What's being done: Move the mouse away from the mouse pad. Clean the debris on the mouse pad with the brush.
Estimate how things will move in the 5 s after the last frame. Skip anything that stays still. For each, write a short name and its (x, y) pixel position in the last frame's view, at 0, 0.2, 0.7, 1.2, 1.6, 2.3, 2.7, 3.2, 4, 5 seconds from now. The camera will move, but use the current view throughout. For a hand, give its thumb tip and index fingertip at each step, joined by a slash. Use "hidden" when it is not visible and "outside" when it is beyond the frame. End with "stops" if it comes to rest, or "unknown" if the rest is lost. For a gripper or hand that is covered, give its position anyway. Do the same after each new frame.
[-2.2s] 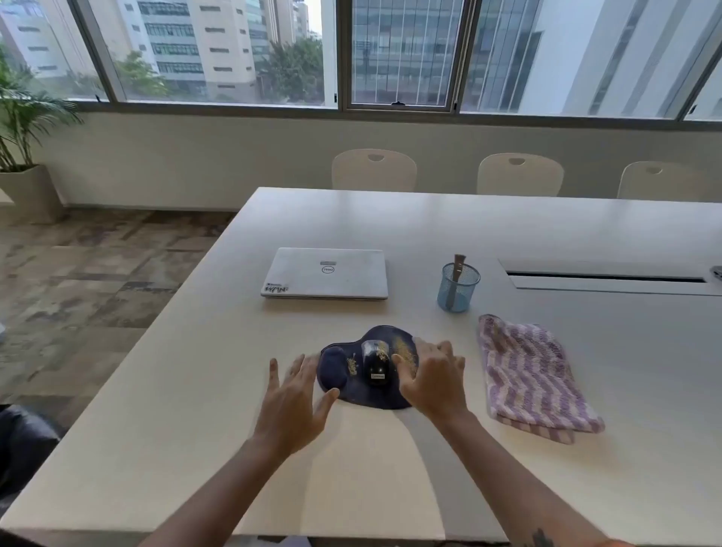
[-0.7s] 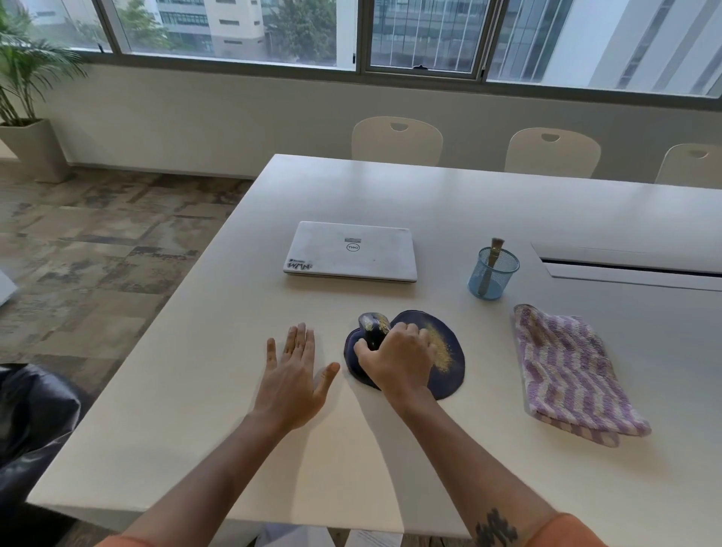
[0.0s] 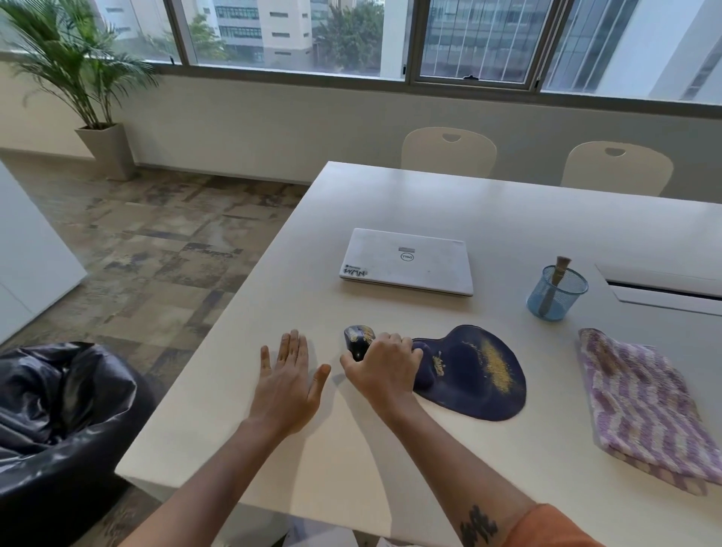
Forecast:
small wooden-handled brush: (554, 285) (554, 285) (554, 285) (554, 285) (554, 285) (560, 273) (558, 270) (586, 238) (500, 321) (481, 319)
left hand: (323, 366)/(300, 338) (318, 368)/(295, 339) (331, 370)/(303, 336) (410, 347)/(382, 306) (491, 350)/(459, 308) (558, 320)/(554, 275) (552, 320)/(551, 275) (521, 324)/(516, 276) (475, 429)/(458, 391) (478, 437)/(448, 400)
right hand: (349, 353)/(380, 353) (345, 354)/(376, 354) (345, 350)/(384, 351) (446, 317)/(472, 312) (529, 288)/(555, 285) (558, 279)/(552, 286) (560, 276)/(556, 282) (591, 254)/(594, 232) (493, 322)/(493, 325) (477, 320)/(479, 327)

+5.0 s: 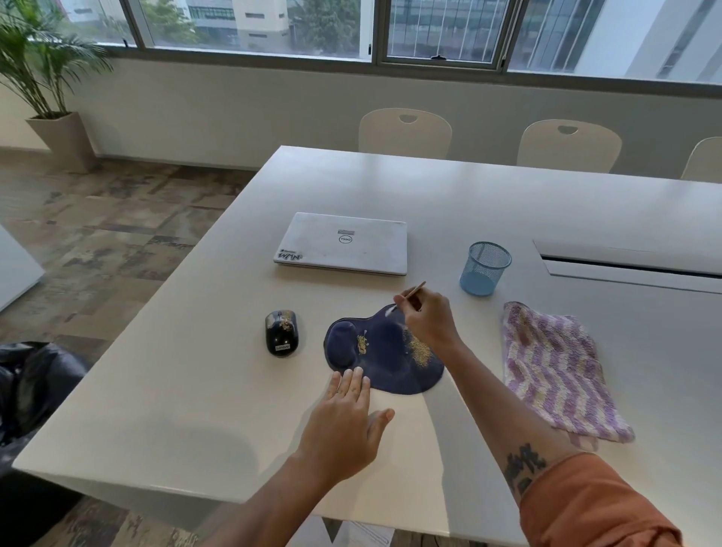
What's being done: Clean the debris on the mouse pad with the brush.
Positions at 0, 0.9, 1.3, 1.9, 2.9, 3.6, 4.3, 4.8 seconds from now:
small wooden-handled brush: (407, 297) (415, 323) (421, 323) (425, 334) (428, 342) (436, 350) (441, 353) (419, 296)
yellow crumb debris: (419, 351) (420, 355) (421, 357) (417, 354) (414, 335) (418, 338) (421, 340) (422, 347)
left hand: (387, 410)/(367, 377) (384, 405)/(368, 372) (385, 404)/(368, 373) (383, 405)/(368, 374) (386, 406)/(367, 375) (386, 406)/(367, 373) (399, 406)/(367, 371) (404, 415)/(377, 368)
right hand: (399, 298)/(402, 305) (410, 324)/(414, 327) (414, 324)/(417, 326) (422, 330)/(425, 336) (415, 342)/(416, 355) (432, 350)/(429, 356) (432, 353)/(431, 357) (408, 296)/(411, 299)

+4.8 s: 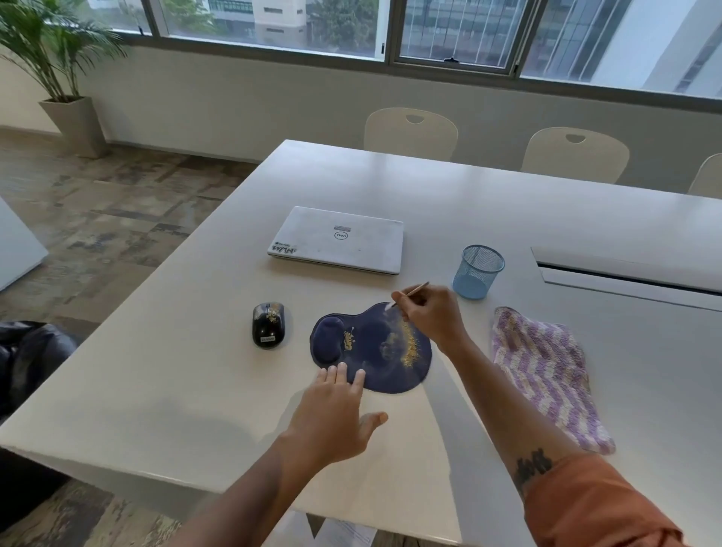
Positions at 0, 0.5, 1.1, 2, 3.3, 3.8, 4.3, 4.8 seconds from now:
small wooden-handled brush: (407, 295) (424, 317) (431, 316) (422, 325) (434, 321) (443, 330) (442, 355) (446, 356)
yellow crumb debris: (408, 347) (404, 351) (401, 350) (408, 356) (416, 362) (416, 363) (419, 369) (427, 379)
left hand: (382, 413)/(360, 365) (392, 429)/(361, 394) (395, 434)/(363, 400) (402, 427)/(363, 385) (405, 429)/(363, 391) stops
right hand: (396, 295)/(400, 298) (412, 313)/(415, 319) (417, 312)/(422, 323) (413, 325)/(417, 333) (421, 319)/(425, 326) (432, 326)/(435, 339) (431, 349)/(433, 358) (435, 354)/(438, 363)

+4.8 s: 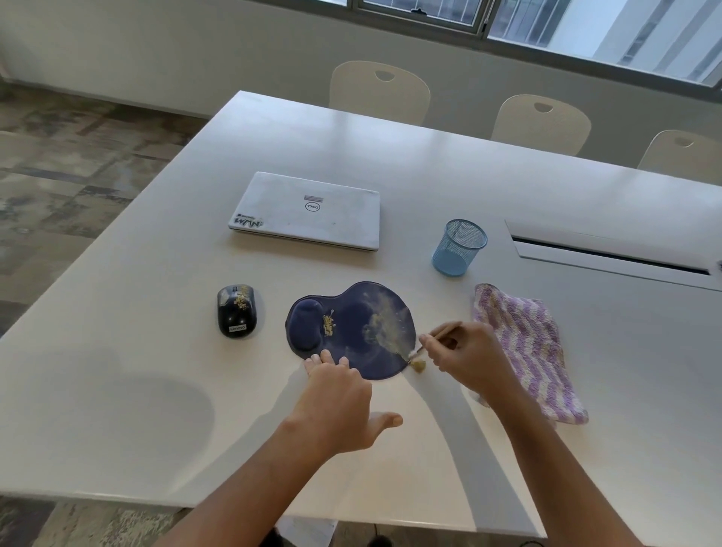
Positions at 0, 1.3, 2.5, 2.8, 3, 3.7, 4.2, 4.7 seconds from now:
small wooden-handled brush: (434, 339) (422, 335) (428, 339) (394, 295) (390, 304) (408, 327) (427, 342) (435, 345)
left hand: (396, 420)/(346, 382) (395, 422)/(347, 380) (394, 420)/(346, 377) (393, 420)/(344, 382) (391, 419)/(343, 381) (389, 418)/(344, 374) (387, 418)/(344, 369) (389, 419)/(345, 367)
right hand: (423, 337)/(426, 347) (413, 334)/(413, 340) (414, 334)/(422, 347) (382, 293)/(393, 305) (380, 303)/(390, 312) (402, 331)/(410, 340) (416, 344)/(422, 353) (424, 342)/(430, 354)

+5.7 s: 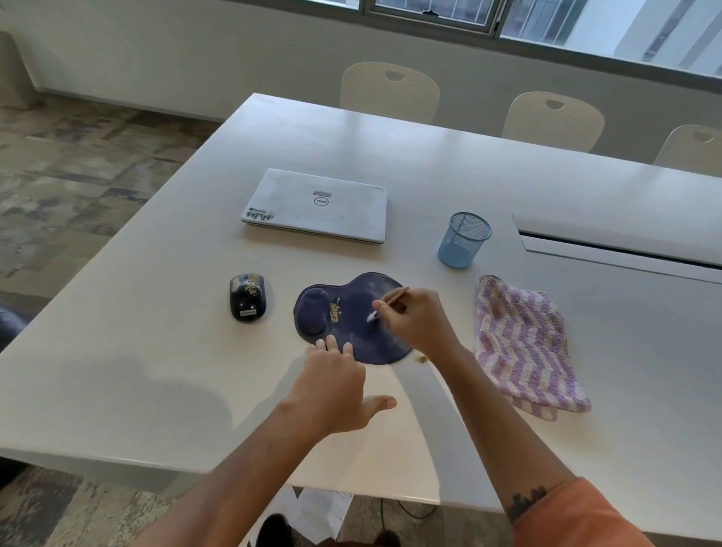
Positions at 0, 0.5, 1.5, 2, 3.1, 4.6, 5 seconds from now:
small wooden-handled brush: (388, 303) (398, 313) (391, 290) (397, 278) (407, 293) (417, 286) (433, 299)
right hand: (379, 306)/(384, 312) (387, 314)/(394, 320) (382, 296)/(380, 295) (385, 277)/(392, 281) (404, 302)/(406, 305) (412, 293)/(415, 298) (421, 300)/(424, 306)

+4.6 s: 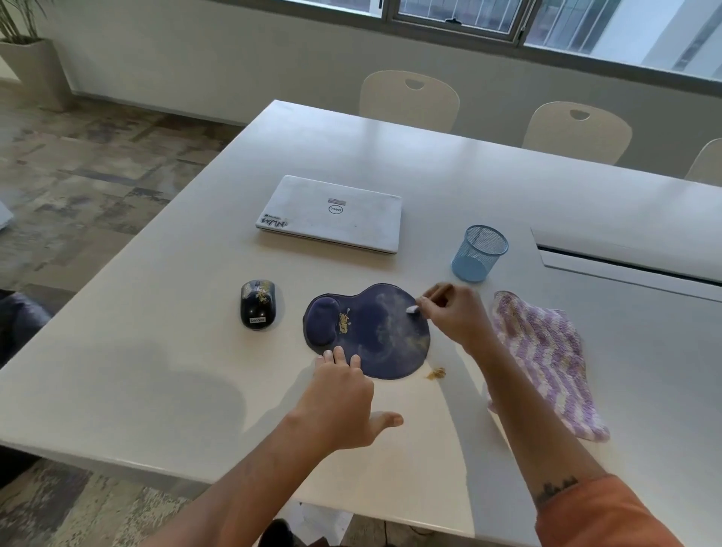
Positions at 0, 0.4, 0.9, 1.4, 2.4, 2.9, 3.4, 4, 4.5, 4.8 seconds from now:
small wooden-handled brush: (429, 300) (444, 314) (441, 322) (454, 336) (437, 327) (430, 336) (435, 341) (411, 295) (405, 310) (396, 306)
right hand: (423, 306)/(426, 312) (432, 315)/(435, 321) (432, 326)/(434, 331) (443, 335)/(444, 340) (424, 330)/(424, 333) (426, 342)/(427, 344) (430, 348)/(434, 349) (399, 297)/(406, 301) (398, 313)/(410, 316) (393, 315)/(404, 317)

